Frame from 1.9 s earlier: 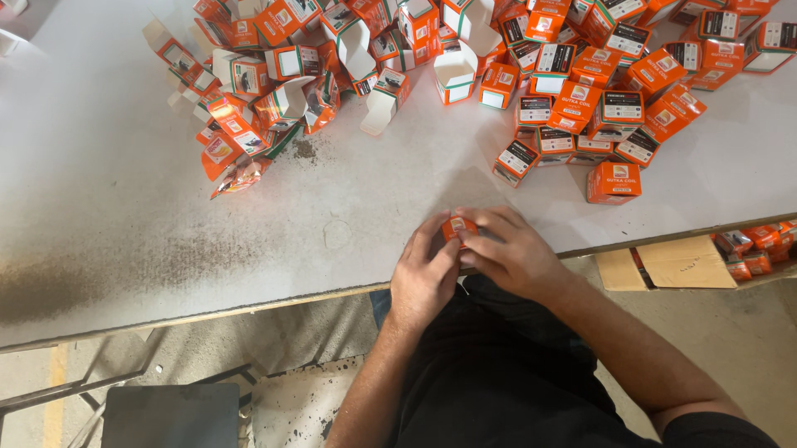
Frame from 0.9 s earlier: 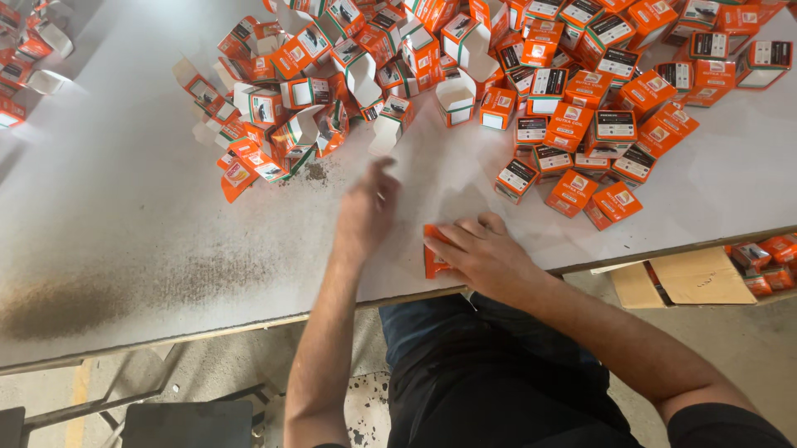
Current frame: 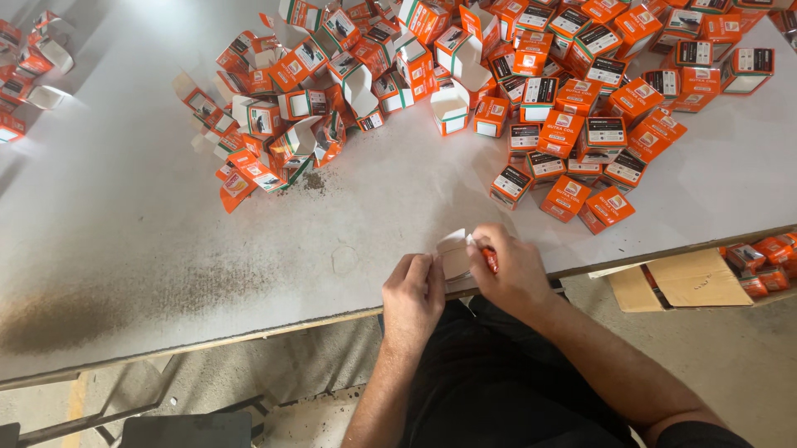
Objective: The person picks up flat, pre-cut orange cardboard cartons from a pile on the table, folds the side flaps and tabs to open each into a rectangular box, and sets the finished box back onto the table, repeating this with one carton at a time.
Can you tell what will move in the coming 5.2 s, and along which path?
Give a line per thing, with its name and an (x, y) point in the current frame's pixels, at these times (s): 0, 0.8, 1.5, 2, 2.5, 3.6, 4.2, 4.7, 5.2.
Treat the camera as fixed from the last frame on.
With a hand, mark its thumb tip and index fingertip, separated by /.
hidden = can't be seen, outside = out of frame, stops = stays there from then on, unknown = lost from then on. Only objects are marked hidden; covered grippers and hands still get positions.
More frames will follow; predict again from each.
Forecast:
orange and green plastic packet: (489, 259) (509, 251) (462, 248) (461, 261) (459, 261) hidden hidden hidden hidden
left hand: (438, 261)/(433, 261) (476, 278)/(446, 227) (462, 277)/(448, 237) (468, 274)/(450, 243) (462, 277)/(449, 247) (467, 276)/(454, 252) (468, 271)/(455, 246) (459, 272)/(433, 260) (460, 272)/(440, 252)
right hand: (467, 250)/(475, 235) (502, 277)/(522, 234) (464, 285)/(449, 240) (468, 261)/(458, 243) (464, 276)/(459, 248) (468, 250)/(472, 220) (470, 258)/(458, 242) (462, 278)/(450, 245) (464, 268)/(456, 254)

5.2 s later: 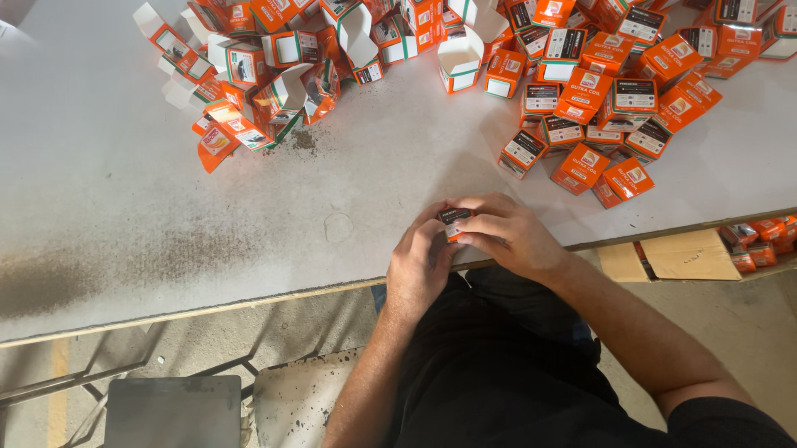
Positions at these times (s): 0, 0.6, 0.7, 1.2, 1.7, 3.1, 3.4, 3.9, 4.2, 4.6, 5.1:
small orange carton: (456, 225) (456, 225) (455, 226) (455, 228) (494, 214) (532, 162) stops
small orange carton: (240, 63) (240, 63) (240, 63) (240, 63) (240, 63) (365, 183) (435, 234) (445, 222) (449, 218) stops
orange and green plastic packet: (321, 91) (321, 91) (321, 91) (321, 91) (321, 91) (473, 227) (497, 233) (489, 230) (492, 216) (486, 220) (496, 224)
left hand: (460, 243)/(441, 222) (465, 249)/(453, 223) (464, 248)/(454, 226) (461, 249)/(452, 240) (427, 231)/(441, 205) (390, 185)/(373, 158) (468, 245)/(434, 219) (451, 245)/(439, 227) (435, 228)/(428, 230) (427, 225)/(423, 215) (462, 233)/(444, 199)
right hand: (465, 239)/(458, 225) (475, 235)/(465, 226) (474, 243)/(464, 231) (482, 255)/(466, 240) (484, 235)/(496, 224) (455, 228)/(463, 216) (468, 226)/(469, 207) (470, 217)/(475, 211) (473, 206)/(477, 195) (470, 209)/(475, 204) (500, 248)/(502, 201)

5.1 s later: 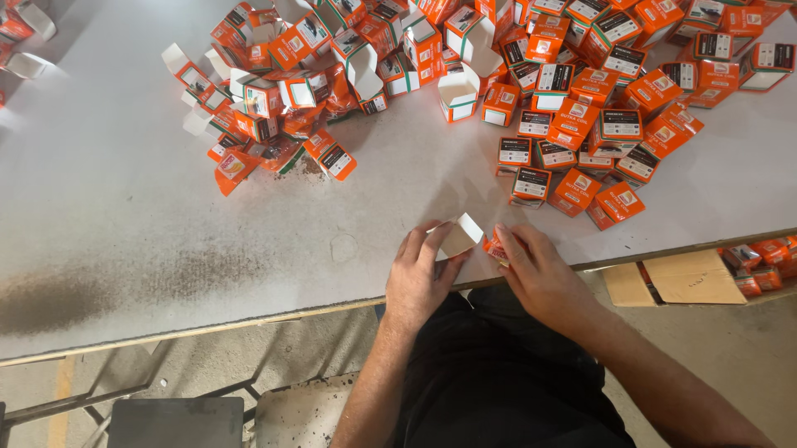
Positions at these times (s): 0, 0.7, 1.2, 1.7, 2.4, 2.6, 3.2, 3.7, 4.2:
small orange carton: (456, 239) (452, 240) (460, 240) (459, 237) (461, 251) (460, 254) (460, 251) (463, 252) (503, 198)
orange and green plastic packet: (497, 246) (452, 245) (464, 240) hidden hidden hidden hidden hidden hidden
left hand: (465, 255)/(446, 223) (463, 263)/(447, 217) (472, 259)/(456, 226) (463, 264)/(457, 240) (469, 266)/(456, 250) (464, 266)/(436, 254) (467, 269)/(444, 246) (458, 274)/(460, 263) (267, 127)/(274, 101)
right hand: (502, 270)/(502, 224) (459, 256)/(454, 240) (477, 246)/(469, 226) (470, 259)/(466, 228) (478, 255)/(461, 231) (474, 273)/(459, 244) (473, 262)/(467, 243) (475, 270)/(466, 245) (481, 244)/(477, 228)

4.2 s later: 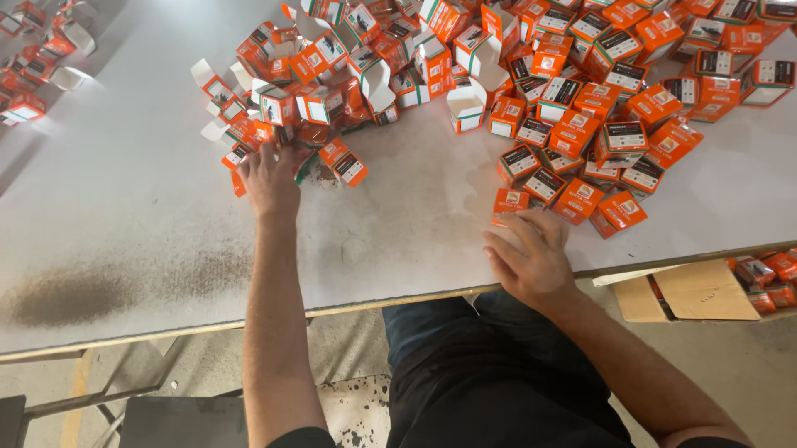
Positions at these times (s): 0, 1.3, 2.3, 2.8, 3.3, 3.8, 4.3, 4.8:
small orange carton: (342, 163) (451, 259) (455, 245) (452, 248) (459, 248) (462, 244) (459, 244) (465, 252)
orange and green plastic packet: (296, 164) (486, 257) (507, 249) (466, 246) (462, 244) hidden hidden hidden
left hand: (288, 135)/(297, 111) (443, 282)/(462, 247) (456, 272)/(444, 231) (458, 276)/(450, 234) (463, 269)/(449, 243) (462, 274)/(460, 253) (463, 273)/(456, 253) (464, 273)/(454, 259)
right hand: (490, 250)/(486, 235) (463, 256)/(465, 230) (488, 270)/(507, 225) (473, 273)/(451, 251) (466, 251)/(459, 233) (464, 269)/(462, 232) (465, 266)/(459, 251) (467, 246)/(465, 214)

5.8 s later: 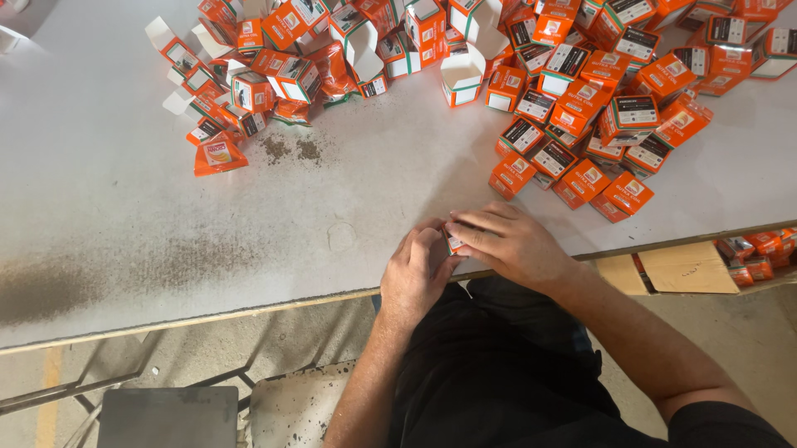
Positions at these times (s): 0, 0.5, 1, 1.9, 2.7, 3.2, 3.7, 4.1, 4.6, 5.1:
small orange carton: (456, 243) (486, 225) (557, 143) stops
small orange carton: (253, 93) (253, 93) (253, 93) (306, 134) (458, 244) (455, 231) (447, 227) (459, 230) (467, 230) (467, 232)
orange and green plastic packet: (219, 154) (219, 154) (286, 173) (464, 243) (500, 243) (491, 234) (450, 223) (462, 235) (466, 230) hidden
left hand: (461, 257)/(434, 236) (434, 248)/(418, 203) (310, 151)/(316, 137) (331, 103)/(290, 79) (432, 260)/(436, 244) (461, 251)/(439, 223) (456, 259)/(440, 207) (465, 254)/(447, 217) (466, 255)/(439, 221) (467, 258)/(465, 229)
right hand: (461, 254)/(448, 227) (494, 243)/(476, 226) (507, 226)/(504, 204) (443, 232)/(427, 211) (476, 232)/(476, 223) (472, 250)/(488, 214) (457, 256)/(458, 236) (471, 257)/(463, 229) (473, 240)/(474, 219) (479, 240)/(470, 208)

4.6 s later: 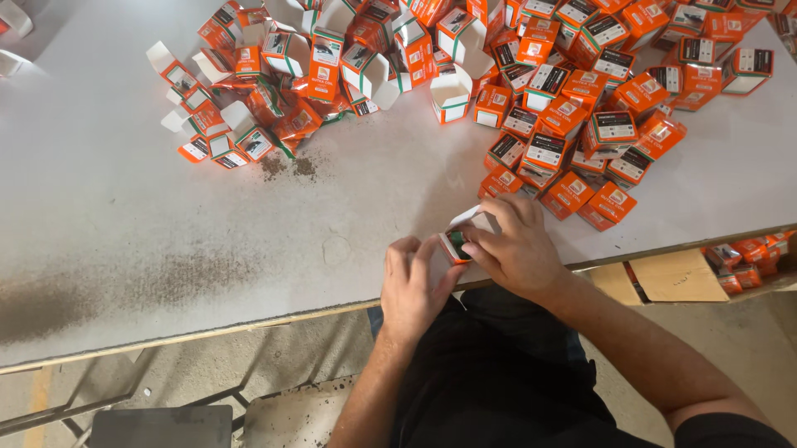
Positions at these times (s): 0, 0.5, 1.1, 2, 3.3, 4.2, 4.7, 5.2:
small orange carton: (460, 241) (459, 243) (452, 238) (452, 246) (551, 151) stops
small orange carton: (451, 97) (451, 97) (451, 97) (451, 97) (452, 94) (393, 241) (466, 257) (463, 253)
orange and green plastic packet: (298, 123) (298, 123) (298, 123) (298, 123) (298, 123) (450, 224) (496, 238) hidden
left hand: (459, 266)/(432, 233) (461, 269)/(457, 240) (454, 271)/(447, 252) (451, 270)/(444, 252) (479, 114)/(471, 65) (421, 260)/(380, 233) (459, 296)/(455, 256) (467, 286)/(444, 262)
right hand: (466, 251)/(465, 231) (471, 251)/(462, 220) (455, 252)/(455, 215) (462, 270)/(451, 252) (501, 192)/(509, 170) (440, 229)/(442, 216) (473, 239)/(483, 207) (474, 228)/(474, 217)

